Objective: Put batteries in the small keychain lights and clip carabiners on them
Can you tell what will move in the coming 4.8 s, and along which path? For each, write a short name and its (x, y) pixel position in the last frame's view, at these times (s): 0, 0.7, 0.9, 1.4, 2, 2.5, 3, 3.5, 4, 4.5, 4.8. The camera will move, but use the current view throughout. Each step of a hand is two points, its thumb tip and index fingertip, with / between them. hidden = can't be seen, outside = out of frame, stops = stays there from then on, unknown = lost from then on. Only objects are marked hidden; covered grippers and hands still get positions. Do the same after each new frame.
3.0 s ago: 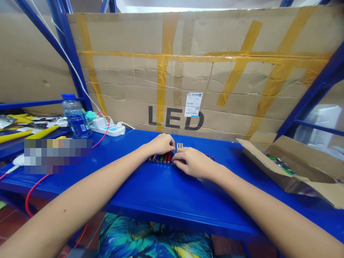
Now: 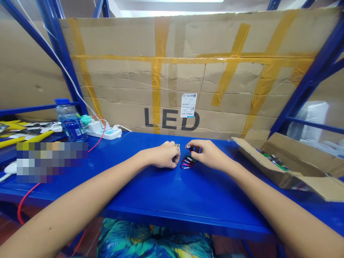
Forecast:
silver button battery: (177, 156) (186, 147) (188, 147) hidden hidden hidden hidden hidden hidden hidden hidden
silver button battery: hidden hidden hidden hidden (178, 155) (185, 147) (188, 148) hidden hidden hidden hidden
silver button battery: hidden hidden hidden hidden hidden hidden hidden hidden (178, 154) (180, 152) (186, 149)
left hand: (174, 165)/(175, 166) (185, 148)/(188, 147) (185, 149)/(188, 149) (175, 151)/(175, 153) (177, 157)/(176, 158) (183, 149)/(184, 149) (185, 150)/(188, 150) (173, 153)/(172, 156) (175, 157)/(177, 158) (177, 154)/(178, 155) (184, 148)/(185, 149)
right hand: (194, 153)/(187, 151) (188, 152)/(184, 151) (188, 151)/(185, 151) (191, 151)/(186, 150) (192, 152)/(185, 151) (190, 153)/(185, 152) stops

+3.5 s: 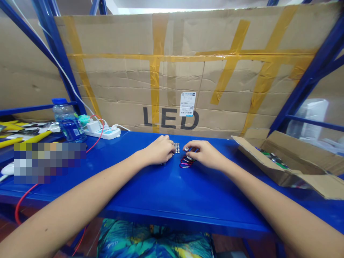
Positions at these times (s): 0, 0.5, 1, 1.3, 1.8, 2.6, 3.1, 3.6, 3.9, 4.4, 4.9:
blue keychain light: (190, 150) (190, 152) (189, 150) (188, 150) (185, 149) (165, 129) (161, 127) (175, 139) (176, 139) (177, 144) (177, 143)
small silver end cap with ring: hidden hidden hidden hidden hidden (164, 148) (165, 146) (180, 139) (180, 139) (181, 144) (181, 143)
silver button battery: hidden (177, 153) (179, 151) (185, 148) hidden hidden hidden hidden hidden hidden hidden
left hand: (172, 153)/(171, 155) (174, 156)/(176, 157) (176, 153)/(177, 154) (183, 147)/(185, 148) (184, 150)/(184, 148) (167, 128)/(170, 127) (162, 127)/(166, 125) (178, 142)/(182, 141) (178, 140)/(181, 142) (179, 145)/(180, 146) (179, 140)/(180, 145)
right hand: (188, 153)/(184, 152) (188, 156)/(182, 156) (187, 155)/(184, 155) (187, 153)/(184, 154) (185, 152)/(183, 154) (181, 158)/(179, 162) (168, 146)/(166, 148) (182, 138)/(181, 141) (182, 140)/(182, 143) (179, 145)/(184, 148) (183, 142)/(185, 151)

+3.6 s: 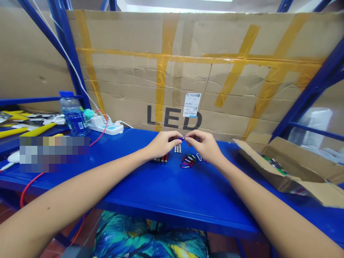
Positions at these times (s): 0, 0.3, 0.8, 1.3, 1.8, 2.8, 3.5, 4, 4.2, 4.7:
blue keychain light: (178, 138) (179, 138) (180, 144) (181, 142) (181, 145) (181, 147) (180, 145) (181, 144) (182, 145) (180, 142)
small silver end cap with ring: (184, 138) (184, 138) (184, 144) (185, 142) (186, 145) (185, 147) (185, 145) stops
left hand: (181, 141)/(185, 141) (181, 139)/(184, 142) (182, 144)/(183, 145) (183, 139)/(183, 145) (184, 147)/(183, 148) (184, 146)/(183, 152) (183, 146)/(181, 148) (184, 145)/(183, 148) (183, 145)/(182, 148) (184, 143)/(185, 143)
right hand: (186, 138)/(184, 140) (186, 140)/(185, 143) (182, 144)/(187, 148) (186, 142)/(187, 150) (185, 145)/(190, 153) (186, 147)/(191, 155) (186, 147)/(191, 154) (185, 146)/(192, 153) (184, 146)/(190, 154) (185, 143)/(191, 152)

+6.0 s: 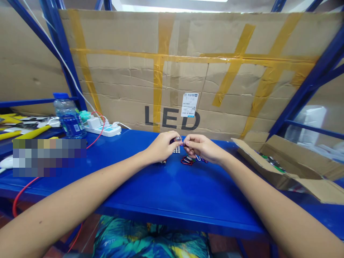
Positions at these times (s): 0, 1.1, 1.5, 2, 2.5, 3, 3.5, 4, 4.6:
blue carabiner: (184, 145) (184, 139) (183, 138) (186, 139) hidden hidden hidden hidden hidden
left hand: (182, 142)/(179, 145) (181, 142)/(180, 142) (178, 142)/(178, 141) (174, 138)/(175, 135) (182, 146)/(184, 144) (163, 116)/(175, 124) (163, 116)/(176, 126) (163, 116)/(177, 128) (164, 117)/(177, 129)
right hand: (184, 142)/(188, 146) (186, 141)/(188, 146) (185, 140)/(186, 145) (188, 137)/(188, 137) (182, 145)/(185, 152) (185, 144)/(187, 148) (184, 145)/(184, 148) (184, 143)/(184, 147) (183, 144)/(186, 151)

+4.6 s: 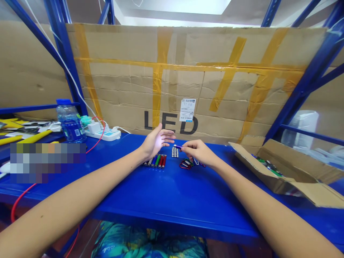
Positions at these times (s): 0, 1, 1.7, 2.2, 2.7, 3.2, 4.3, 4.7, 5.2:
left hand: (162, 122)/(175, 134) (162, 122)/(175, 134) (161, 122)/(176, 134) (162, 122)/(177, 135) (180, 143)/(179, 142) (171, 143)/(173, 143) stops
right hand: (181, 149)/(184, 155) (182, 147)/(182, 151) (183, 143)/(185, 150) (182, 143)/(185, 150) (178, 143)/(180, 147) (179, 144)/(178, 146) stops

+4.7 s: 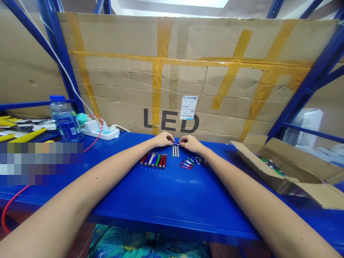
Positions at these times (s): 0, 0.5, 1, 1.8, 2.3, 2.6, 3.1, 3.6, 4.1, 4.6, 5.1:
red keychain light: (164, 161) (164, 161) (164, 161) (165, 161) (175, 151) (196, 146) (192, 149) (189, 149) (189, 149) (191, 146) (192, 146)
silver button battery: hidden hidden hidden hidden hidden hidden hidden hidden (176, 153) (187, 146) (188, 145)
left hand: (172, 144)/(175, 143) (172, 142)/(175, 142) (168, 142)/(170, 142) (165, 154)/(168, 155) (169, 151)/(171, 153) (177, 153)/(176, 158) (175, 156)/(175, 160) (172, 157)/(173, 158) (172, 159)/(171, 160) (186, 146)/(187, 145) (183, 145)/(187, 145)
right hand: (181, 144)/(179, 144) (181, 141)/(178, 143) (181, 142)/(178, 145) (167, 161)/(167, 163) (178, 159)/(176, 155) (198, 151)/(193, 149) (193, 153)/(189, 152) (192, 153)/(186, 149) (191, 155)/(186, 153) (190, 152)/(185, 150) (191, 150)/(187, 148)

